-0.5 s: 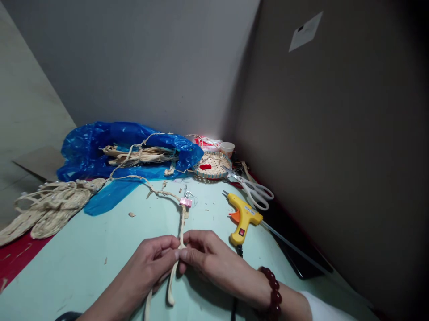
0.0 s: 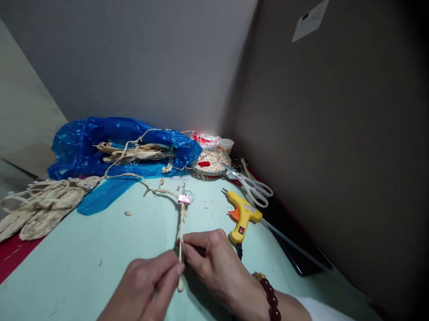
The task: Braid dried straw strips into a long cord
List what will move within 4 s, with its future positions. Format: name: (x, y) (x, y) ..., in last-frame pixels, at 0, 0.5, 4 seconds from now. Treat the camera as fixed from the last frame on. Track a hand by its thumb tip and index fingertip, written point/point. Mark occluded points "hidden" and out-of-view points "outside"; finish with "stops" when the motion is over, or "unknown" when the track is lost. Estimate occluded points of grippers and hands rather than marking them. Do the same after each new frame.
left hand: (183, 260)/(169, 292) (187, 275)/(180, 300) (182, 254)/(177, 267)
right hand: (187, 246)/(200, 266) (180, 251)/(174, 274) (181, 256)/(176, 259)

